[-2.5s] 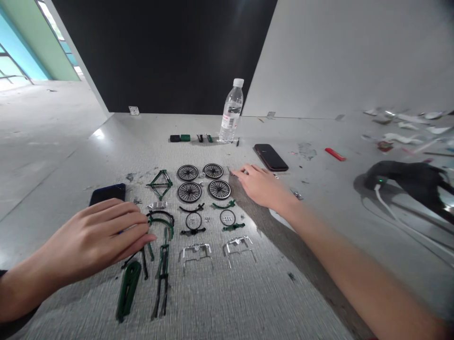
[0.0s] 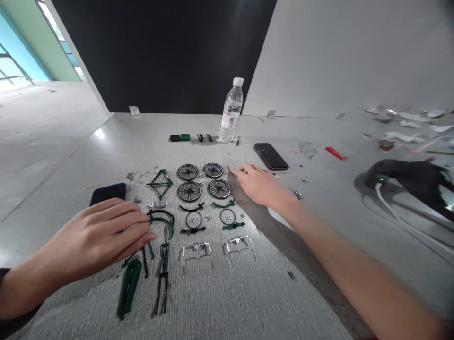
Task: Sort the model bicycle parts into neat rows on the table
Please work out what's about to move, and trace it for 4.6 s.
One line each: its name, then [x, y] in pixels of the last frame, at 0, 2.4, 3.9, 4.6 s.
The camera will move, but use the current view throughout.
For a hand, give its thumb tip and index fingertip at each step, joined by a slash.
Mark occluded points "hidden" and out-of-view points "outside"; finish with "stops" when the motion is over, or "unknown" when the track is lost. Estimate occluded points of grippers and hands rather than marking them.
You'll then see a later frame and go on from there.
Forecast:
right hand: [241, 179]/[230, 170] [243, 169]/[235, 174] [237, 177]/[231, 173] [234, 177]/[229, 171]

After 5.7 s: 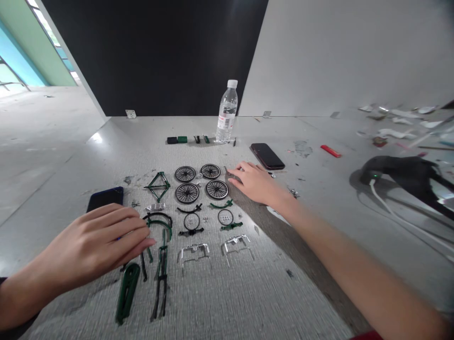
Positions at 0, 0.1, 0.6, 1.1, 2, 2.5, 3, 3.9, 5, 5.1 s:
thin silver metal pin: hidden hidden hidden hidden [249, 176] [236, 167] [237, 171] [230, 171] stops
right hand: [231, 178]/[227, 174] [231, 178]/[227, 174] [231, 179]/[227, 173] [267, 167]/[269, 172] [249, 175]/[252, 179] [237, 165]/[237, 170] [243, 171]/[235, 171] [241, 174]/[230, 172] [237, 174]/[229, 170] [237, 174]/[228, 170]

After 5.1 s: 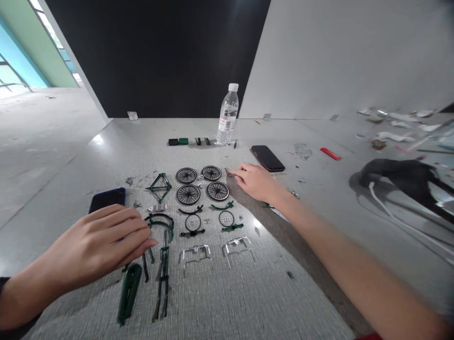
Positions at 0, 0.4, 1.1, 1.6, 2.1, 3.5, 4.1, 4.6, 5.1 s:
right hand: [237, 176]/[229, 172] [237, 176]/[228, 173] [265, 163]/[261, 165] [260, 182]/[262, 186] [258, 166]/[255, 164] [250, 172]/[248, 172] [258, 174]/[249, 172] [256, 174]/[247, 171] [256, 174]/[246, 171]

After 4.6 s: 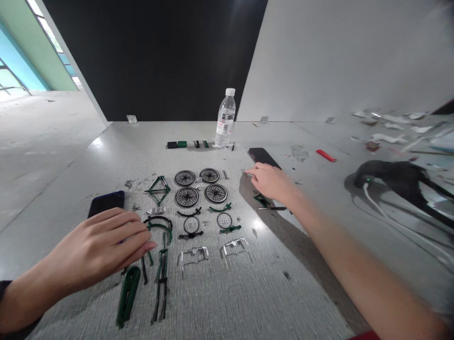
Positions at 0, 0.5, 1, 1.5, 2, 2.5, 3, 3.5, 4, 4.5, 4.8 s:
small silver metal rod: hidden hidden hidden hidden hidden hidden [261, 183] [255, 169] [248, 172] [236, 177] [236, 177]
right hand: [253, 176]/[245, 173] [253, 176]/[243, 173] [253, 176]/[243, 173] [252, 177]/[245, 173] [252, 177]/[243, 173] [264, 170]/[260, 173] [260, 183]/[265, 188] [254, 168]/[250, 167] [247, 171]/[249, 173] [236, 176]/[233, 181] [238, 179]/[234, 178]

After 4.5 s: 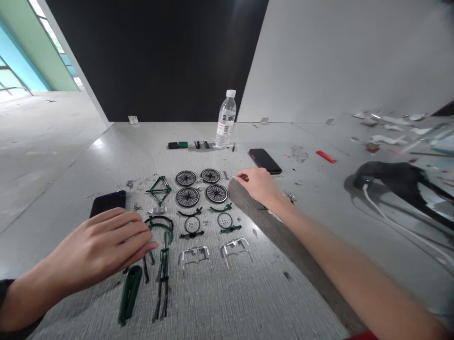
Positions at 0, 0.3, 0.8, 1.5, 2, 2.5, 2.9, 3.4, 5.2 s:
right hand: [237, 177]/[233, 181] [238, 179]/[234, 179] [235, 181]/[230, 179] [235, 181]/[230, 178] [236, 182]/[233, 181] [235, 181]/[230, 178] [233, 181]/[230, 177] [234, 181]/[227, 177] [276, 183]/[278, 185]

